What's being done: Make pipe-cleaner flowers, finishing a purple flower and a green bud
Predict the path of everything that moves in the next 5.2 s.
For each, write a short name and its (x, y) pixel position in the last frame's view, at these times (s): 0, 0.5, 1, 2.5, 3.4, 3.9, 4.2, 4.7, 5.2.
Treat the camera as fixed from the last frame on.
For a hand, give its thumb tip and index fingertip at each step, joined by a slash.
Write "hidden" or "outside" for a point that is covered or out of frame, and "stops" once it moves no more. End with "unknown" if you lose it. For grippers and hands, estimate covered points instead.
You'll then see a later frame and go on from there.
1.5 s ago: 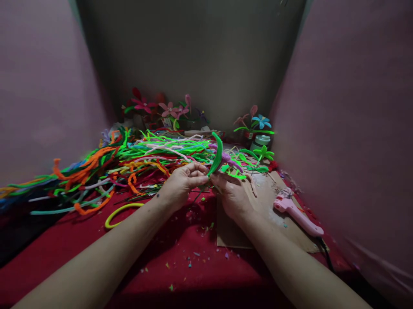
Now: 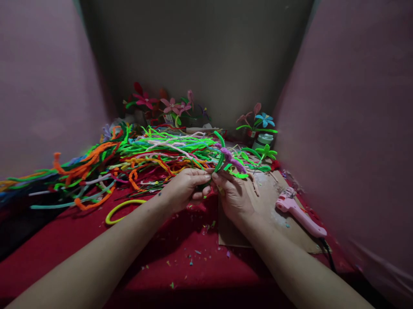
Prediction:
left hand: (214, 178)/(212, 184) (213, 178)/(217, 180) (214, 174)/(212, 182) (212, 180)/(217, 180) (212, 176)/(214, 179) (215, 181)/(213, 184) (212, 186)/(211, 192) (211, 180)/(214, 185) (213, 182)/(210, 190)
right hand: (215, 175)/(209, 171) (217, 172)/(212, 169) (219, 171)/(213, 170) (216, 172)/(211, 167) (214, 175)/(209, 168) (216, 180)/(215, 170) (214, 184)/(208, 171) (215, 173)/(212, 167) (214, 181)/(214, 175)

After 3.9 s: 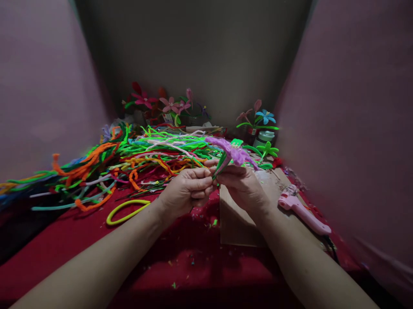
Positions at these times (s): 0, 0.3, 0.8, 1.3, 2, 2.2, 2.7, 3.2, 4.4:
purple pipe-cleaner flower with green leaf: (225, 159) (226, 165) (227, 159) (230, 157) (230, 154) (228, 156) (227, 157) (209, 141) (214, 151)
left hand: (215, 180)/(214, 182) (212, 184)/(212, 190) (211, 178)/(215, 183) (214, 181)/(211, 188) (217, 178)/(212, 187) (214, 186)/(216, 193) (212, 186)/(214, 193) (200, 167)/(198, 172) (204, 182)/(203, 181)
right hand: (217, 178)/(215, 168) (214, 182)/(208, 169) (215, 171)/(212, 165) (214, 179)/(214, 173) (215, 174)/(213, 166) (215, 182)/(209, 175) (213, 182)/(208, 173) (198, 157)/(195, 157) (206, 174)/(198, 165)

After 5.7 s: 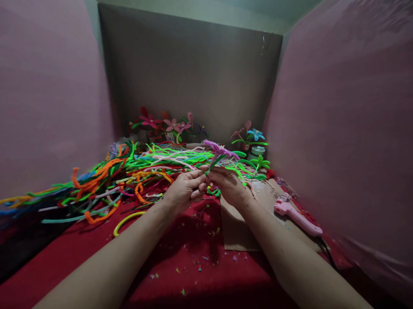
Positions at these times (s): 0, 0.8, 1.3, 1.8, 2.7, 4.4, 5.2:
left hand: (209, 175)/(210, 175) (204, 181)/(207, 180) (202, 184)/(205, 185) (210, 179)/(207, 185) (213, 180)/(208, 187) (207, 182)/(207, 188) (209, 179)/(206, 180)
right hand: (208, 174)/(202, 171) (208, 173)/(202, 173) (209, 172)/(207, 182) (207, 172)/(204, 176) (209, 173)/(207, 174) (209, 171)/(201, 174) (207, 174)/(202, 173)

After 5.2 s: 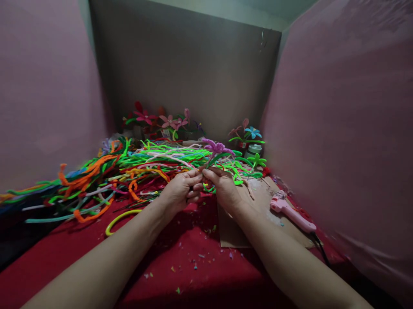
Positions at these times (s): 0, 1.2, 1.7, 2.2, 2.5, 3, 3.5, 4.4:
left hand: (206, 176)/(203, 178) (204, 180)/(206, 184) (206, 175)/(205, 177) (208, 177)/(207, 178) (207, 182)/(207, 186) (210, 176)/(206, 184) (206, 175)/(206, 178) (206, 176)/(204, 182)

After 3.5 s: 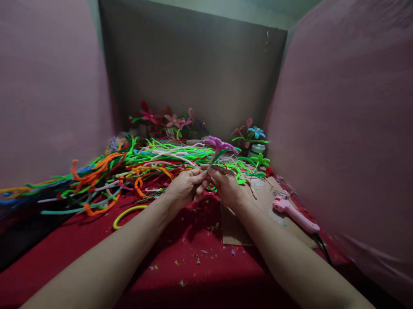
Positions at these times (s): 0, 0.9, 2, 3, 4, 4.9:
left hand: (209, 173)/(209, 176) (210, 174)/(208, 180) (202, 178)/(200, 182) (202, 179)/(202, 185) (203, 183)/(203, 188) (204, 181)/(207, 184)
right hand: (208, 170)/(202, 167) (208, 170)/(203, 175) (201, 173)/(198, 177) (202, 177)/(194, 174) (204, 180)/(202, 175) (203, 179)/(197, 177)

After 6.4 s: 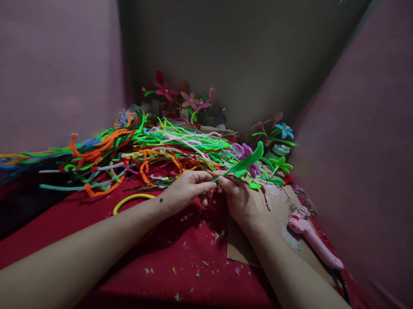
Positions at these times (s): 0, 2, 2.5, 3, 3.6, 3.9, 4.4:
purple pipe-cleaner flower with green leaf: (242, 161) (234, 162) (233, 163) (233, 163) (229, 164) (230, 163) (234, 162)
left hand: (217, 187)/(217, 192) (217, 182)/(212, 189) (216, 177)/(212, 190) (217, 188)/(215, 193) (216, 191)/(210, 197) (217, 190)/(211, 196) (213, 193)/(211, 200)
right hand: (220, 179)/(213, 176) (218, 182)/(215, 185) (220, 178)/(216, 179) (216, 181)/(217, 186) (213, 185)/(212, 186) (215, 182)/(216, 188) (218, 180)/(223, 188)

